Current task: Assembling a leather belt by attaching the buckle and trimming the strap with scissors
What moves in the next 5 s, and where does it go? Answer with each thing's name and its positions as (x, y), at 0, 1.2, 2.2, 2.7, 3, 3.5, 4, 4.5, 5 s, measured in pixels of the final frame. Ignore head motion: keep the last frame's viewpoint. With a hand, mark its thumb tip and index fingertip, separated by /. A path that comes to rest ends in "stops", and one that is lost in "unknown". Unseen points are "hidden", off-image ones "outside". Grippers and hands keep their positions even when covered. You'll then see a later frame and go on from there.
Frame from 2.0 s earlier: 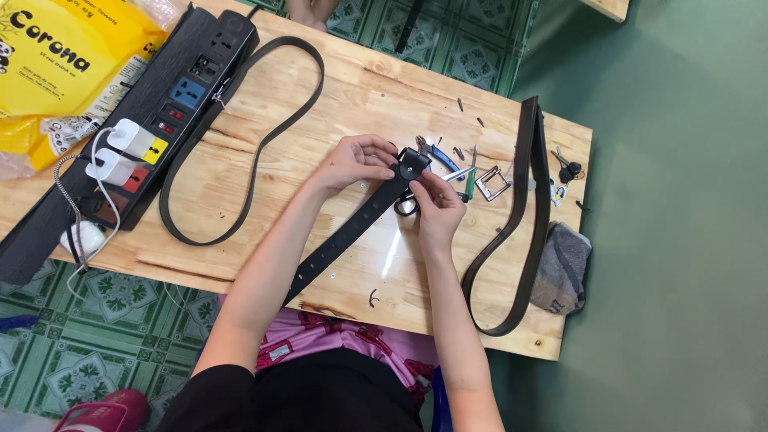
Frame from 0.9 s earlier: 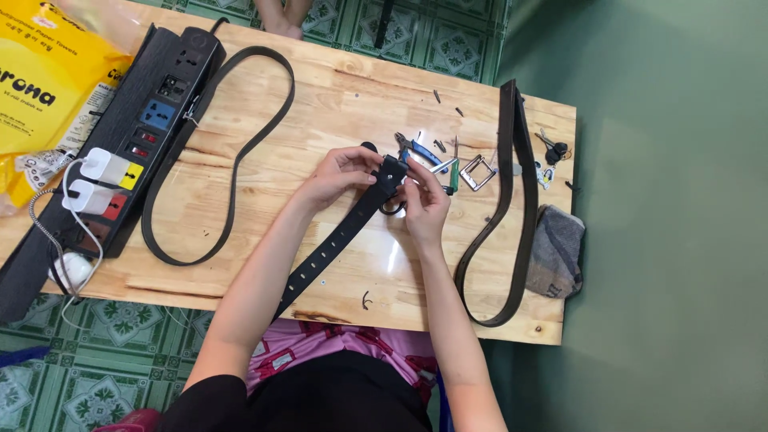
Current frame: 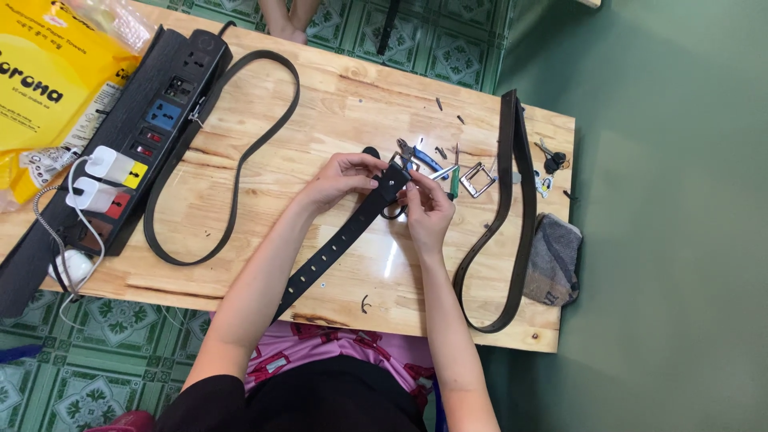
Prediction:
black leather belt strap with holes: (341, 240) (340, 242) (342, 243) (340, 243) (338, 244) (329, 236) (319, 223) (307, 225) (303, 230)
dark metal belt buckle: (401, 164) (417, 163) (423, 165) (418, 162) (415, 160) (373, 134) (346, 113) (350, 116) (353, 122)
left hand: (379, 185)/(386, 165) (388, 193)/(393, 168) (391, 196)/(396, 178) (392, 188)/(396, 165) (394, 194)/(397, 166) (370, 171)/(362, 142) (346, 143)/(339, 134) (354, 144)/(346, 140) (359, 148)/(346, 141)
right hand: (410, 184)/(412, 171) (414, 184)/(416, 183) (421, 182)/(421, 187) (413, 180)/(420, 172) (414, 180)/(418, 174) (405, 187)/(417, 172) (404, 185)/(402, 182) (405, 186)/(409, 176) (456, 186)/(462, 178)

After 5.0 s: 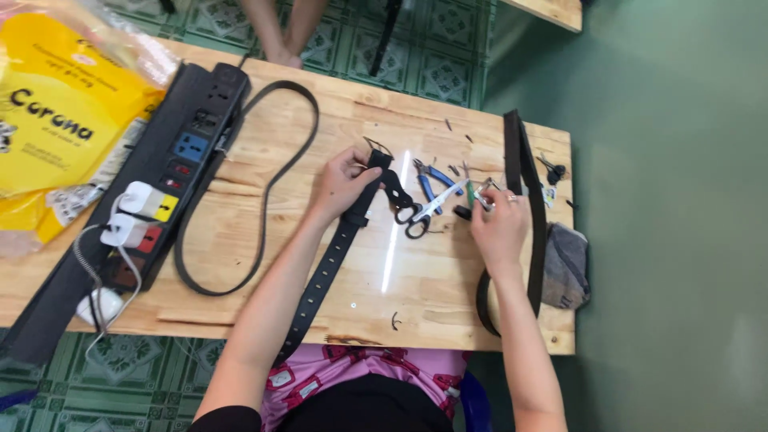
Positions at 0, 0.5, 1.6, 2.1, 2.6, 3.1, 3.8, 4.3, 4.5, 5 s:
dark metal belt buckle: (378, 149) (360, 140) (370, 141) (371, 140) (369, 141) (373, 145) (372, 146) (374, 145) stops
green-handled screwdriver: (470, 191) (477, 195) (404, 192) (401, 192) (400, 192) (404, 197) stops
left hand: (385, 173)/(372, 167) (366, 159)/(358, 163) (370, 155)/(366, 170) (374, 156)/(369, 167) (372, 160)/(371, 164) (376, 168)/(372, 167) stops
right hand: (477, 204)/(483, 197) (475, 205)/(484, 207) (403, 194)/(402, 188) (402, 193)/(400, 187) (403, 193)/(401, 185) (402, 197)/(401, 188) (409, 198)/(403, 193) (405, 196)/(399, 190) (404, 198)/(404, 183) (406, 202)/(417, 181)

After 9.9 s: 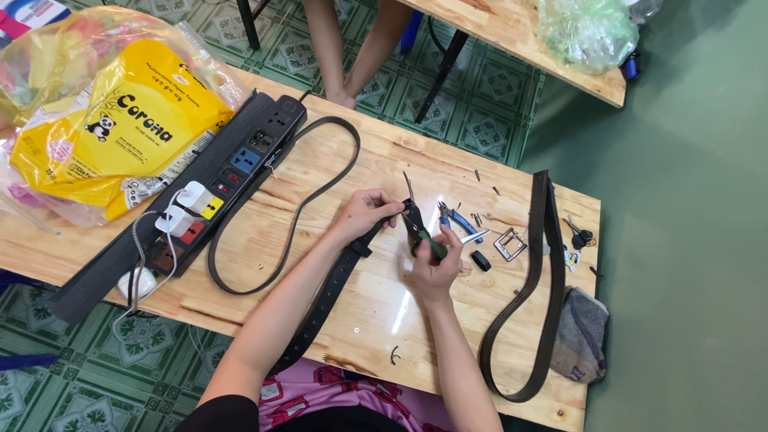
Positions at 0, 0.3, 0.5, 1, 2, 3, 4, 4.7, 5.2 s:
dark metal belt buckle: (409, 187) (408, 188) (409, 187) (403, 185) (406, 186) (405, 188) (421, 210) (417, 209) (404, 202)
green-handled screwdriver: (431, 242) (429, 242) (427, 243) (425, 241) (505, 244) (499, 248) (485, 255) stops
left hand: (403, 207)/(399, 210) (402, 208)/(398, 210) (402, 208)/(399, 210) (400, 204)/(394, 210) (402, 205)/(396, 203) (399, 204)/(394, 206) (409, 225)/(409, 229) (411, 231)/(410, 233) (406, 216)/(404, 221)
right hand: (427, 239)/(441, 227) (422, 239)/(441, 226) (422, 240)/(436, 228) (421, 238)/(428, 229) (501, 247)/(505, 241) (493, 250)/(501, 242) (413, 230)/(416, 231) (415, 236)/(414, 239) (443, 232)/(442, 230)

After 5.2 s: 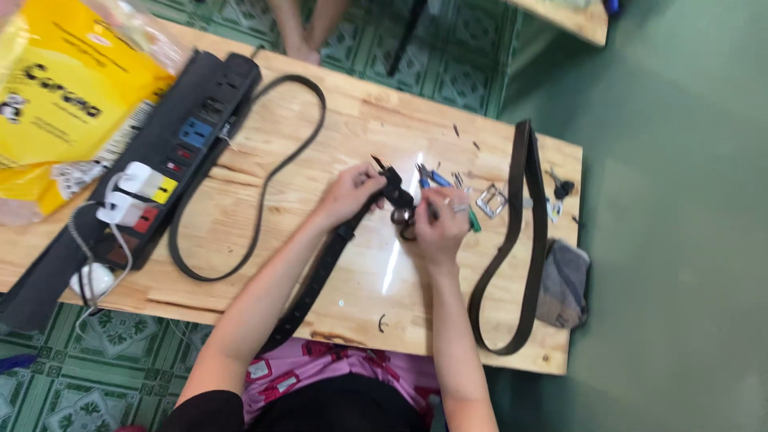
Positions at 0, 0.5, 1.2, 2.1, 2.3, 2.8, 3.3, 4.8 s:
dark metal belt buckle: (380, 166) (381, 162) (385, 183) (399, 178) (402, 177) (401, 177) (393, 178) (422, 175)
left hand: (384, 180)/(382, 186) (386, 178)/(381, 185) (391, 207)/(386, 202) (400, 210)/(396, 188) (389, 204)/(383, 200) (397, 207)/(395, 187) (392, 203)/(393, 191) (388, 201)/(392, 189)
right hand: (424, 195)/(423, 193) (423, 216)/(425, 212) (399, 197)/(400, 189) (404, 193)/(403, 196) (413, 189)/(415, 192) (410, 189)/(411, 194) (406, 195)/(405, 199) (434, 194)/(431, 200)

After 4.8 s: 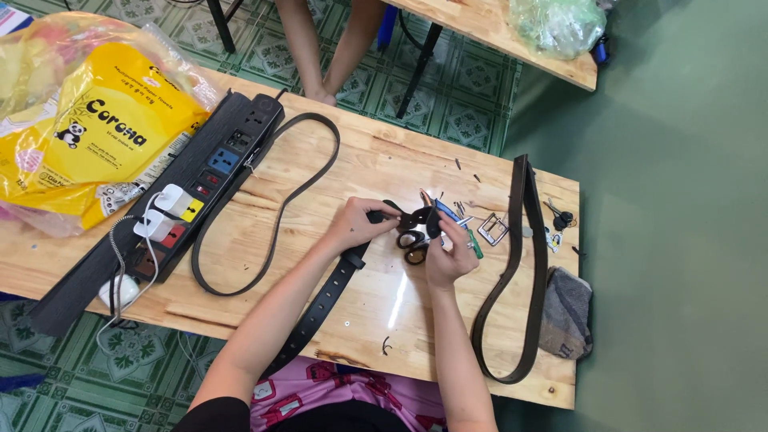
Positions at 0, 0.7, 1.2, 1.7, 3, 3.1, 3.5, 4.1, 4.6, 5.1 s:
black leather belt strap with holes: (330, 289) (342, 301) (344, 302) (339, 303) (337, 299) stops
dark metal belt buckle: (427, 200) (444, 194) (435, 198) (408, 207) (415, 201) (414, 204) (424, 208) (435, 215) (436, 211) (440, 205)
left hand: (396, 224)/(399, 213) (412, 244)/(414, 239) (415, 243)/(419, 238) (409, 230)/(405, 223) (394, 221)/(403, 207) (392, 221)/(403, 202) (393, 216)/(404, 208) (394, 215)/(396, 208) (394, 215)/(403, 206) (392, 212)/(394, 205)
right hand: (438, 216)/(435, 222) (451, 211)/(455, 213) (445, 211)/(448, 213) (420, 218)/(419, 221) (414, 223)/(424, 211) (424, 219)/(434, 211) (432, 215)/(442, 204) (449, 216)/(454, 209) (449, 217)/(456, 209) (447, 217)/(460, 205)

